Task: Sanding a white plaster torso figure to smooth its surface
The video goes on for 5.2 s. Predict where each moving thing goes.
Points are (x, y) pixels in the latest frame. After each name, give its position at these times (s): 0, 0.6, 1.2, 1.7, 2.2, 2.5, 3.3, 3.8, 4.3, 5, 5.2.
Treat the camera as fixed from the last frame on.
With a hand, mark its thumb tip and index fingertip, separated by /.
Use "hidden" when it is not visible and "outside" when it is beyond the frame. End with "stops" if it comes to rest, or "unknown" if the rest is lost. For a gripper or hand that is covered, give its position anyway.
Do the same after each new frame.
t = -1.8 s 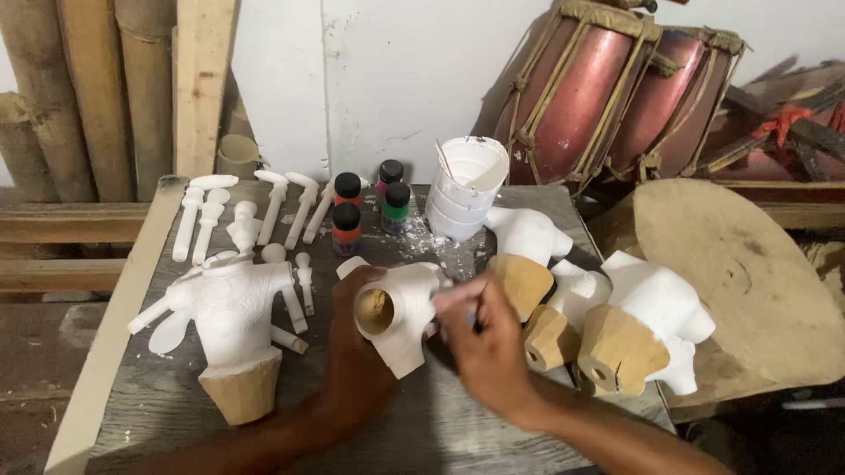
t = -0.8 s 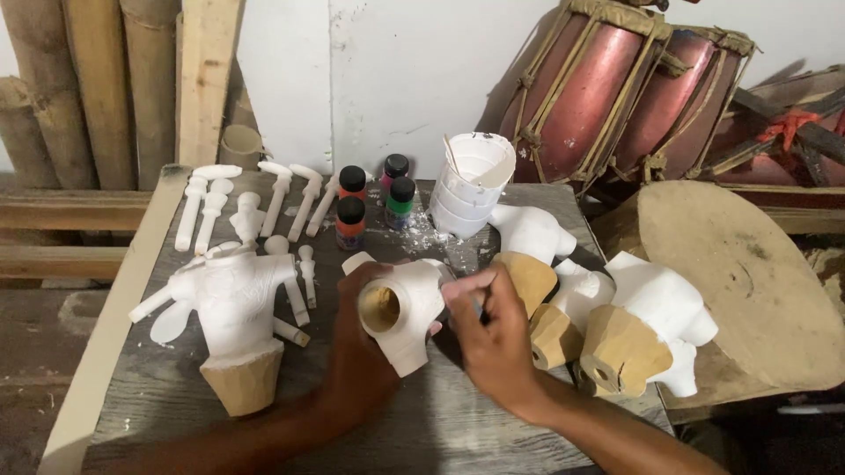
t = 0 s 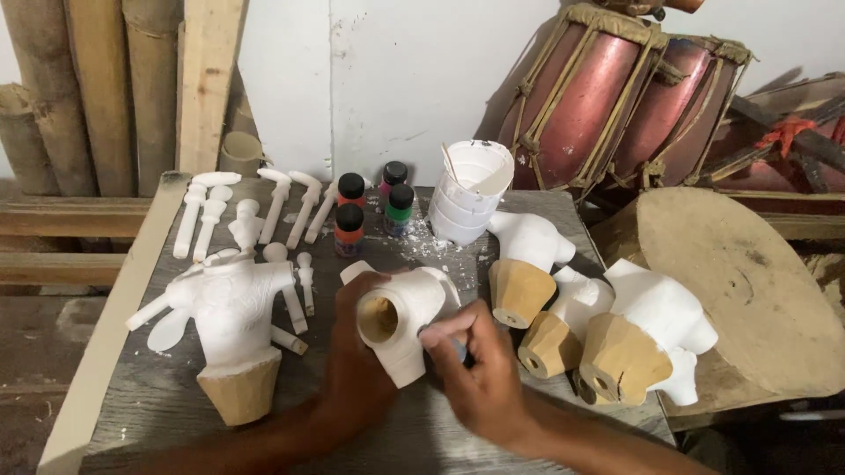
gray-blue sandpaper piece: (456, 346) (463, 345) (472, 336) (472, 326) (473, 328) (478, 310) (473, 312) (460, 356) (476, 323) (477, 333) (475, 326)
left hand: (426, 330)/(386, 282) (418, 331)/(383, 281) (427, 333)/(386, 281) (424, 335)/(379, 277) (427, 331)/(392, 281) (443, 333)/(411, 288) (429, 334)/(385, 284) (428, 339)/(384, 286) (433, 315)/(424, 306) (430, 337)/(387, 286) (426, 334)/(383, 280)
right hand: (431, 337)/(431, 341) (439, 328)/(444, 333) (447, 327)/(442, 325) (447, 313)/(444, 310) (449, 321)/(445, 320) (457, 299)/(455, 302) (449, 298)/(455, 309) (427, 349)/(430, 351) (452, 313)/(448, 312) (453, 320)/(447, 323) (453, 316)/(448, 313)

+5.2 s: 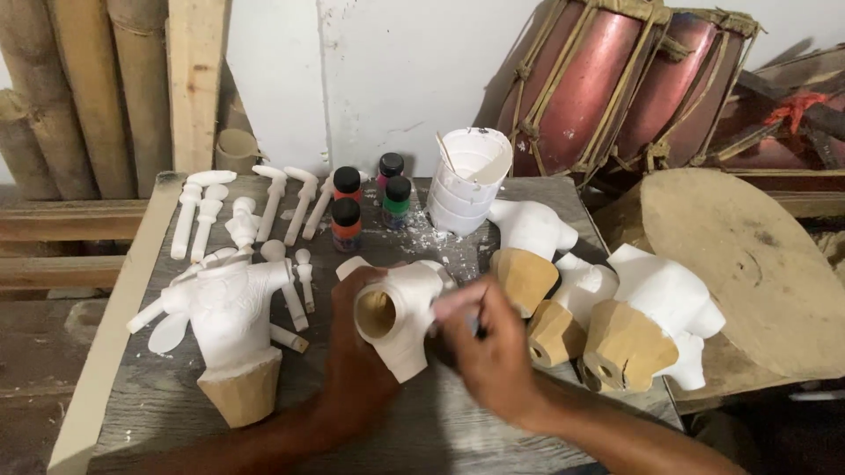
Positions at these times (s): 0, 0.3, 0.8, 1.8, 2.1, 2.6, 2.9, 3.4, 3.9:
gray-blue sandpaper piece: (469, 321) (464, 334) (471, 323) (473, 309) (470, 311) (458, 345) (454, 345) (467, 307) (453, 345)
right hand: (446, 311)/(441, 309) (436, 322)/(431, 326) (448, 311)/(443, 311) (449, 297)/(450, 297) (446, 301)/(447, 303) (432, 335)/(429, 339) (420, 335)/(432, 343) (443, 295)/(442, 302) (423, 336)/(427, 343)

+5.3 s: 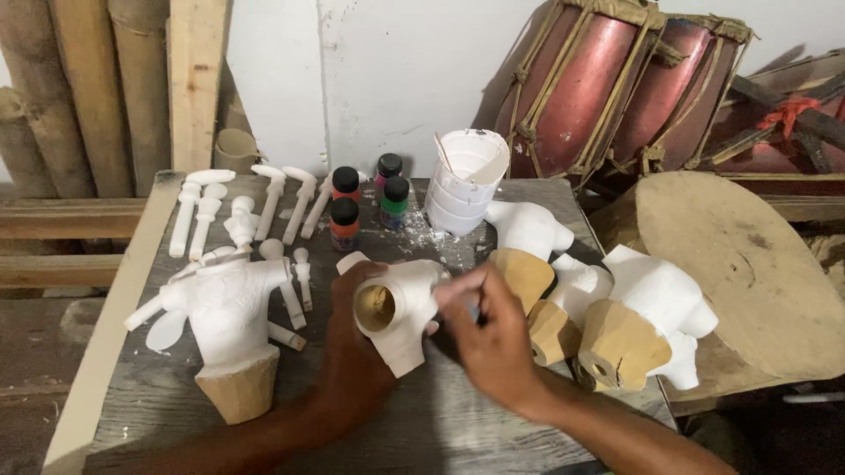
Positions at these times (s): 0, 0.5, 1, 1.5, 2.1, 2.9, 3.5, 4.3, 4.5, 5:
gray-blue sandpaper piece: (469, 309) (452, 348) (468, 304) (456, 343) (461, 339) (463, 328) (450, 345) (466, 322) (458, 341) (470, 308)
right hand: (442, 299)/(443, 298) (419, 339)/(426, 348) (444, 291)/(445, 298) (423, 333)/(432, 342) (431, 330)/(430, 330) (435, 318)/(434, 319) (424, 334)/(431, 340) (441, 309)/(439, 311) (430, 331)/(433, 330) (448, 293)/(447, 295)

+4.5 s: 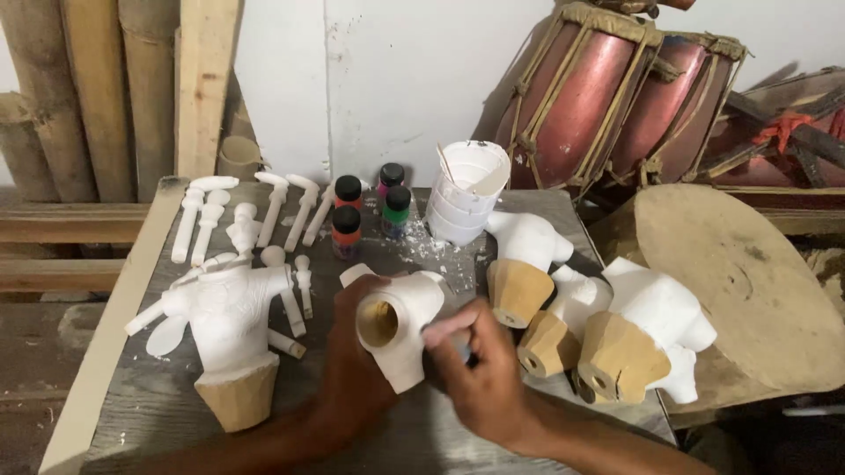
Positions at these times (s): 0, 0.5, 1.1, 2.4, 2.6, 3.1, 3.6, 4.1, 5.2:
gray-blue sandpaper piece: (459, 347) (471, 314) (466, 326) (472, 318) (452, 360) (472, 308) (453, 352) (473, 314) (454, 367)
right hand: (431, 337)/(434, 336) (449, 300)/(447, 301) (440, 316)/(436, 312) (451, 305)/(448, 304) (424, 350)/(428, 351) (451, 296)/(451, 298) (423, 342)/(425, 345) (454, 305)/(450, 301) (419, 357)/(430, 363)

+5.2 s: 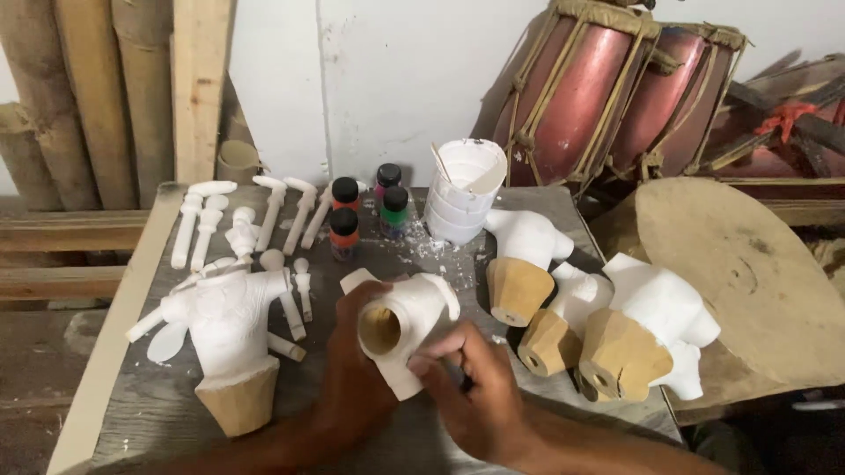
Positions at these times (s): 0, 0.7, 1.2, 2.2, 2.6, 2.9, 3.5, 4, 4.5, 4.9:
white torso figure with hollow neck: (401, 329) (401, 325) (396, 322) (402, 323) (402, 325) (402, 327) (405, 338) (409, 339) stops
gray-blue sandpaper piece: (452, 371) (454, 300) (441, 305) (438, 318) (443, 310) (441, 310) (440, 316) (446, 301) (447, 300) (444, 317)
left hand: (429, 357)/(380, 291) (434, 343)/(381, 287) (423, 344)/(376, 283) (425, 344)/(387, 286) (433, 339)/(393, 285) (440, 335)/(417, 300) (430, 359)/(396, 308) (431, 362)/(405, 306) (438, 361)/(414, 317) (440, 363)/(410, 310)
right hand: (416, 361)/(427, 367) (459, 298)/(456, 287) (433, 338)/(441, 330) (442, 336)/(448, 349) (462, 320)/(449, 318) (465, 314)/(455, 324) (459, 341)/(446, 341) (460, 315)/(460, 310) (465, 310)/(456, 307) (451, 329)/(450, 322)

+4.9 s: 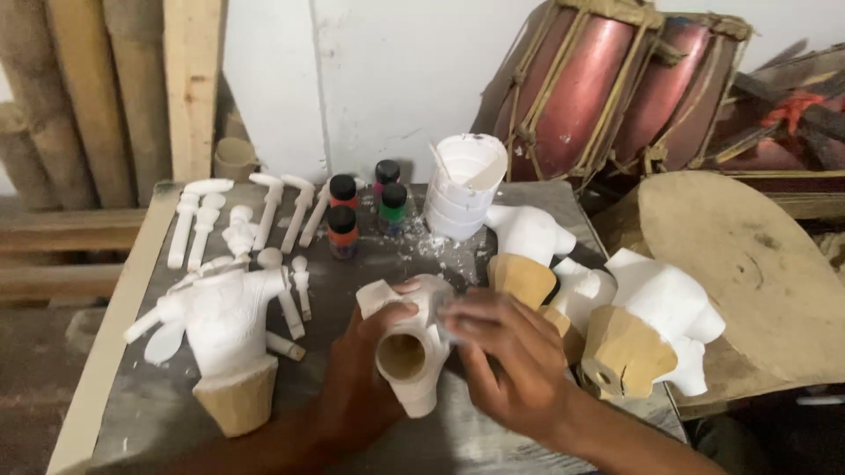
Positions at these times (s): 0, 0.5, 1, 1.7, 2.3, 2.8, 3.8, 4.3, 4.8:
white torso figure with hollow neck: (409, 344) (407, 345) (407, 346) (400, 334) (397, 325) (394, 322) (395, 323) (394, 320) (392, 317)
gray-blue sandpaper piece: (442, 318) (439, 323) (438, 320) (443, 319) (435, 325) (440, 311) (426, 332) (409, 361) (421, 320)
left hand: (440, 364)/(408, 310) (434, 366)/(407, 310) (435, 369)/(404, 309) (429, 352)/(393, 297) (426, 348)/(382, 285) (420, 339)/(375, 277) (419, 341)/(376, 284) (403, 329)/(373, 281) (411, 336)/(376, 280)
right hand: (450, 330)/(448, 324) (435, 351)/(450, 350) (429, 370)/(435, 366) (452, 341)/(448, 341) (441, 350)/(435, 345) (452, 321)/(449, 333) (410, 372)/(409, 367) (418, 373)/(415, 374) (413, 371)/(412, 359)

